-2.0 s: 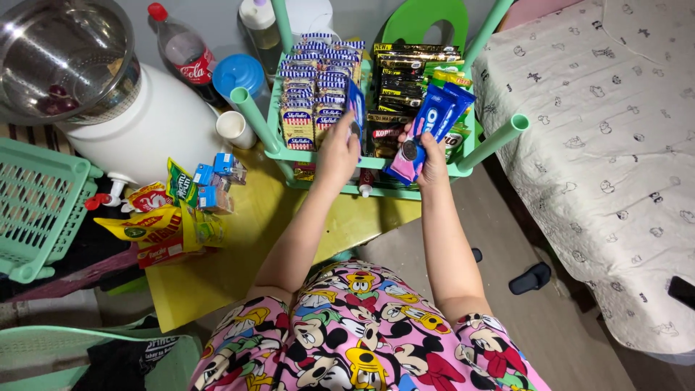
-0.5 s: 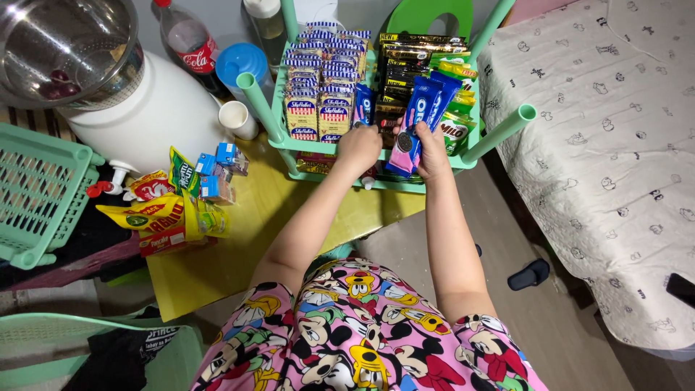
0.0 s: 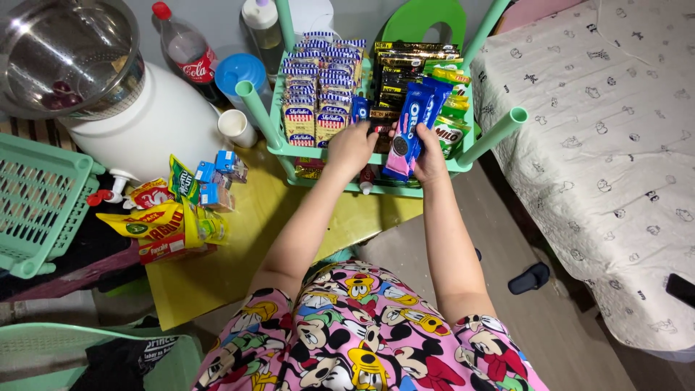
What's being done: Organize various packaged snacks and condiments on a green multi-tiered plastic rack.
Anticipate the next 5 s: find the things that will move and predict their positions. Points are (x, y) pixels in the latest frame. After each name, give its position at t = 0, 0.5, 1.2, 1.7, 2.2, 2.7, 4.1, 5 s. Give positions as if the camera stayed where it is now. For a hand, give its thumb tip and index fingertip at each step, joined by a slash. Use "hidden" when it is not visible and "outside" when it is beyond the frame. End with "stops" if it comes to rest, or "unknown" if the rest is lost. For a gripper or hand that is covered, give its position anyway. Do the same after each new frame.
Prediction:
blue and pink Oreo pack: (408, 130) (403, 127) (362, 109) (361, 115) (359, 114) (361, 115) (361, 114) hidden
blue and pink Oreo pack: (433, 105) (427, 105) (413, 128) (412, 128) (410, 128) (408, 124) (399, 108) (363, 114)
blue and pink Oreo pack: hidden hidden hidden hidden hidden (420, 127) (406, 143) (408, 139)
left hand: (376, 134)/(367, 134) (394, 177)/(404, 147) (365, 131)/(367, 115) (378, 142)/(365, 149) (375, 139)/(368, 144) (376, 137)/(376, 135) (377, 147)/(381, 136) (374, 141)/(366, 144)
right hand: (419, 124)/(403, 119) (414, 121)/(411, 108) (413, 119)/(410, 105) (414, 119)/(409, 106) (415, 124)/(407, 112) (409, 128)/(403, 109) (428, 113)/(403, 116) (431, 114)/(400, 113)

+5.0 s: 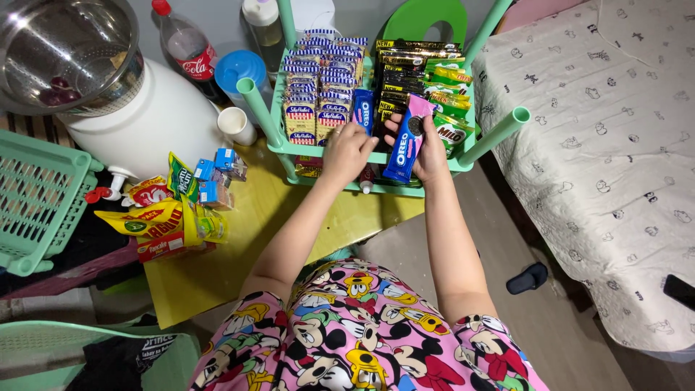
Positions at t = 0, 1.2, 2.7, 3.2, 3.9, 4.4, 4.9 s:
blue and pink Oreo pack: (408, 138) (346, 107) (363, 122) stops
left hand: (374, 140)/(366, 142) (316, 103)/(309, 73) (404, 130)/(377, 92) (391, 132)/(381, 99) (385, 135)/(383, 104) (350, 147)/(350, 134) (223, 189)/(222, 182)
right hand: (431, 113)/(400, 112) (403, 128)/(400, 114) (412, 134)/(442, 98) (421, 139)/(440, 102) (407, 134)/(434, 100) (355, 148)/(362, 118) (244, 194)/(236, 177)

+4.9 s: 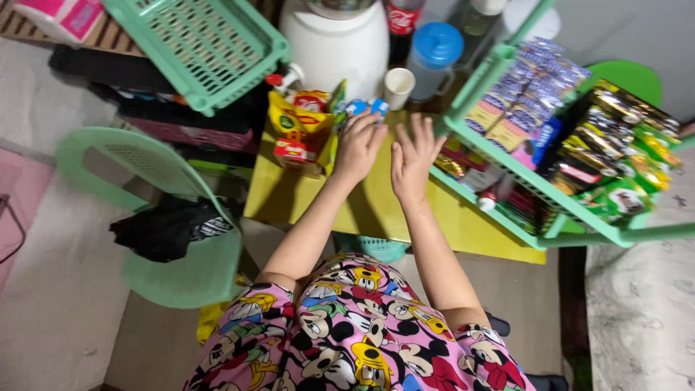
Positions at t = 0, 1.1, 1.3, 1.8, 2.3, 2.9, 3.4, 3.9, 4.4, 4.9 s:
green plastic basket tray: (195, 38) (240, 53) (236, 54) (248, 52) (324, 65) (443, 110) (546, 114) (644, 94) (655, 80) (627, 79)
left hand: (382, 129)/(382, 122) (238, 105)/(215, 103) (240, 110)/(225, 103) (269, 131)/(248, 118) (279, 108)/(271, 94) (341, 91)/(353, 78) (483, 104)/(431, 63) (583, 68)/(556, 36) (586, 54)/(587, 46) (559, 56)/(541, 67)
right hand: (396, 144)/(399, 125) (293, 131)/(303, 109) (293, 130)/(303, 107) (294, 123)/(318, 101) (373, 156)/(388, 136) (494, 228)/(527, 215) outside outside outside outside

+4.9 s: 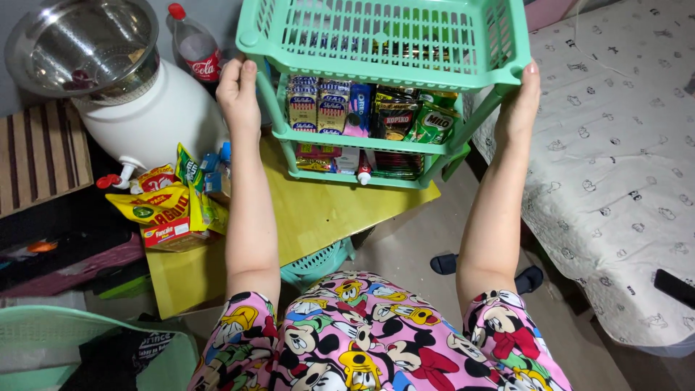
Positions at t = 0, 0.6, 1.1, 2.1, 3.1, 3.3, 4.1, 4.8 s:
green plastic basket tray: (382, 30) (392, 35) (391, 38) (431, 34) stops
yellow Baguio coconut oil pouch: (159, 209) (159, 209) (159, 209) (159, 209) (178, 215) (175, 212) (170, 186) (317, 159)
left hand: (250, 62)/(249, 76) (263, 58)/(250, 32) (260, 52)/(251, 40) (273, 135)/(264, 115) (153, 213)/(157, 211) (152, 212)/(155, 211) (92, 183)/(90, 189) (273, 137)/(278, 134)
right hand: (535, 65)/(517, 52) (538, 69)/(517, 55) (542, 77)/(517, 66) (307, 146)/(317, 116) (202, 198)/(200, 183) (201, 197)/(198, 182) (184, 215)/(189, 192) (317, 193)/(324, 171)

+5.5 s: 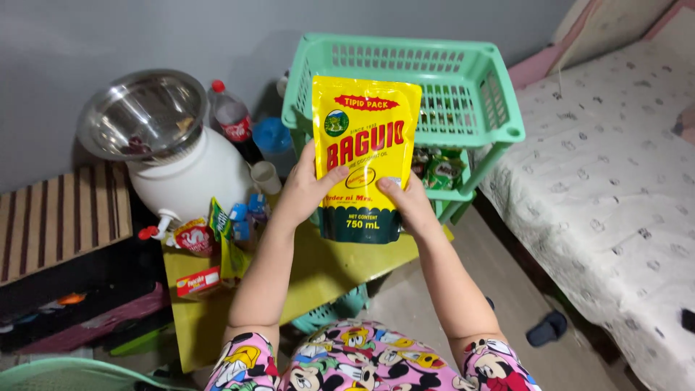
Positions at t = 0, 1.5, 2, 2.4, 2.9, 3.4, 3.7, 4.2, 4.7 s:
yellow Baguio coconut oil pouch: (364, 157) (357, 31) (356, 39) (353, 51) stops
red Silver Swan soy sauce pouch: (195, 237) (195, 237) (195, 237) (195, 237) (195, 237) (195, 237) (193, 249) (185, 256) (193, 249)
left hand: (346, 168)/(331, 137) (336, 42)/(323, 15) (323, 57)/(311, 26) (297, 102)/(300, 89) (204, 206)/(193, 186) (172, 251)/(158, 240) (173, 251)/(160, 244) (153, 247)/(154, 248) (137, 235)/(136, 234)
right hand: (382, 181)/(378, 164) (364, 55)/(373, 36) (366, 59)/(389, 30) (315, 131)/(325, 98) (220, 219)/(211, 191) (216, 250)/(206, 233) (216, 252)/(209, 235) (224, 252)/(217, 239) (207, 263)/(204, 224)

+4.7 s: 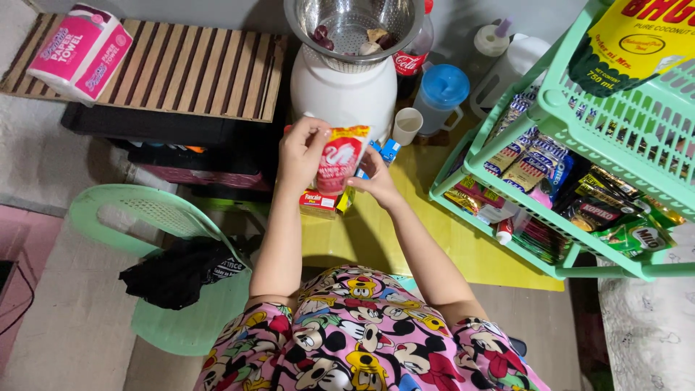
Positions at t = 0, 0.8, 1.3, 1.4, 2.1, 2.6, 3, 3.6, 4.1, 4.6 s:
red Silver Swan soy sauce pouch: (340, 161) (376, 163) (381, 163) (384, 164) (395, 165) (409, 163) (472, 186) (551, 213) (656, 200) outside
green Datu Puti vinegar pouch: (349, 152) (349, 152) (348, 157) (350, 155) (341, 145) (361, 130) (416, 148) (526, 175) (610, 170) outside
left hand: (325, 130)/(325, 128) (336, 172)/(333, 148) (344, 169)/(340, 164) (344, 165)/(338, 164) (330, 149)/(326, 151) (345, 115)/(342, 109) (409, 121)/(412, 117) (547, 145)/(537, 151) (661, 137)/(630, 143) outside
right hand: (348, 181)/(359, 143) (373, 183)/(374, 167) (377, 182)/(379, 168) (378, 182)/(380, 168) (391, 183)/(395, 168) (408, 184)/(414, 166) (471, 209)/(480, 188) (561, 241)/(572, 220) (681, 231)/(687, 206) outside

